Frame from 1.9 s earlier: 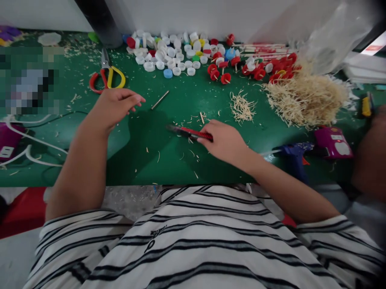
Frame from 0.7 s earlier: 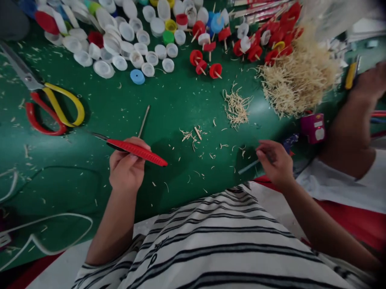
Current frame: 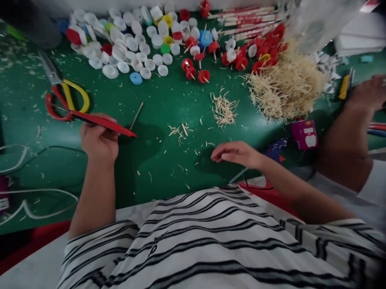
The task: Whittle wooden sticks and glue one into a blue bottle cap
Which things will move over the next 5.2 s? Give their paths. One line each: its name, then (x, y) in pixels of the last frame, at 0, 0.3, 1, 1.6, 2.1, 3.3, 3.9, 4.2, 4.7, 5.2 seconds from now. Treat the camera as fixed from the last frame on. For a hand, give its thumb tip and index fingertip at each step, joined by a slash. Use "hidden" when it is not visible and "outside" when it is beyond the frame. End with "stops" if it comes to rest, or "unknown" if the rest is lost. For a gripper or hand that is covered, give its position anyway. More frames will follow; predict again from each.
red utility knife: (100, 122) (105, 123) (85, 120) (64, 114) (81, 116) (181, 120) (124, 107) (99, 116) (108, 118) (116, 119)
short whittled wooden stick: (185, 129) (185, 129) (185, 129) (185, 129) (185, 129) (200, 126) (142, 96) (98, 96) (110, 98) (122, 102)
scattered wood shavings: (178, 132) (178, 132) (178, 132) (178, 132) (181, 129) (197, 139) (185, 128) (193, 127) (212, 128) hidden
left hand: (103, 130)/(108, 122) (107, 129)/(111, 125) (93, 115)/(101, 123) (77, 119)/(73, 121) (95, 123)/(92, 123) (197, 125)/(192, 126) (139, 95)/(136, 105) (100, 91)/(101, 105) (109, 94)/(108, 106) (119, 98)/(118, 109)
right hand: (218, 157)/(213, 157) (229, 133)/(221, 132) (202, 136)/(194, 128) (141, 192)/(128, 173) (180, 166)/(176, 142) (203, 124)/(201, 125) (167, 165)/(161, 141) (158, 152)/(156, 125) (193, 157)/(191, 129) (205, 138)/(202, 116)

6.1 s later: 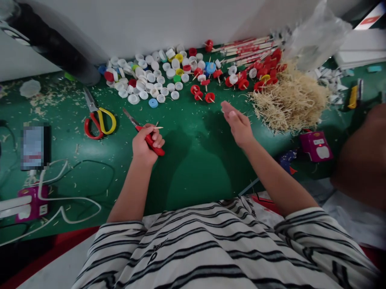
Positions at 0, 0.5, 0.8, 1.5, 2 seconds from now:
red utility knife: (145, 135) (148, 135) (148, 136) (152, 136) (161, 137)
short whittled wooden stick: (157, 128) (159, 128) (159, 129) (164, 129) (170, 131)
small heap of wood shavings: (245, 120) (254, 116) (257, 110) hidden hidden
left hand: (155, 128)/(151, 132) (157, 129)/(153, 132) (157, 130)/(154, 132) (162, 130)/(158, 132) (170, 131)/(165, 134)
right hand: (229, 113)/(219, 102) (264, 103)/(250, 101) (251, 131)/(239, 136) (240, 114)/(232, 111) (247, 121)/(241, 112)

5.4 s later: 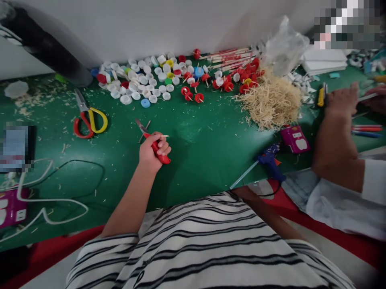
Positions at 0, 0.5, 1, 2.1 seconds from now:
blue hot glue gun: (270, 158) (270, 158) (270, 158) (316, 149)

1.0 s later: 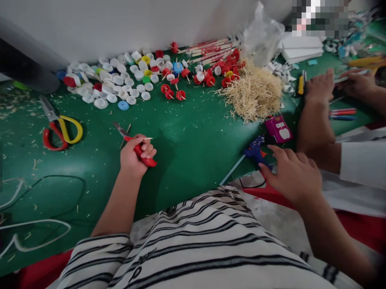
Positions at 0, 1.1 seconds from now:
blue hot glue gun: (256, 152) (298, 139)
right hand: (263, 163)/(267, 152) (277, 150)/(282, 146)

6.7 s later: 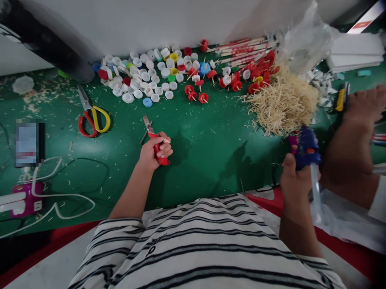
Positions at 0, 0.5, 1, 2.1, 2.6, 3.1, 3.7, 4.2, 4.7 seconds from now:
red utility knife: (155, 142) (155, 147) (154, 146) (148, 144) (148, 143) (146, 145) (156, 152) (166, 146) (171, 157)
short whittled wooden stick: (166, 140) (167, 141) (167, 141) (167, 141) (167, 141) (167, 142) (179, 145) (200, 157) (200, 157)
blue hot glue gun: (306, 149) (263, 162) (263, 161) (264, 148) stops
left hand: (166, 140)/(165, 143) (166, 140)/(165, 144) (166, 140)/(164, 144) (166, 139)/(164, 143) (166, 139)/(164, 142) (166, 139)/(164, 143) (178, 146)/(174, 145) (174, 149)/(175, 146) (167, 139)/(168, 132)
right hand: (285, 154)/(289, 150) (265, 170)/(267, 159) (266, 170)/(268, 158) (209, 117)/(205, 107) (209, 117)/(202, 109) (204, 122)/(200, 115) (183, 148)/(183, 148) (208, 158)/(204, 155) (275, 172)/(279, 161)

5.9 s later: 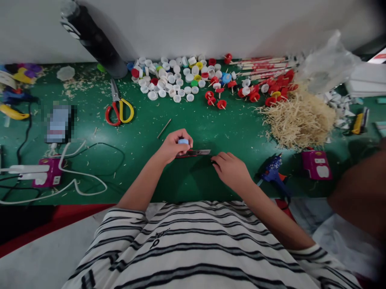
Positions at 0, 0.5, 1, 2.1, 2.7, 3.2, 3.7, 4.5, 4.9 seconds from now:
short whittled wooden stick: (213, 161) (219, 160) (219, 156) (211, 155) stops
blue bottle cap with a hole: (183, 142) (205, 153) (209, 152) (208, 155) (210, 156) (208, 161) (210, 159) stops
left hand: (191, 148)/(185, 143) (207, 163)/(209, 148) (211, 159)/(208, 146) (213, 149)/(214, 137) (218, 160)/(208, 141) (208, 171)/(213, 154) (210, 168)/(212, 151) (209, 167)/(203, 153) (210, 167)/(210, 154)
right hand: (215, 163)/(210, 161) (224, 161)/(219, 162) (225, 158)/(225, 159) (214, 157)/(214, 162) (210, 158)/(212, 165) (212, 160)/(211, 163) (214, 158)/(212, 162) stops

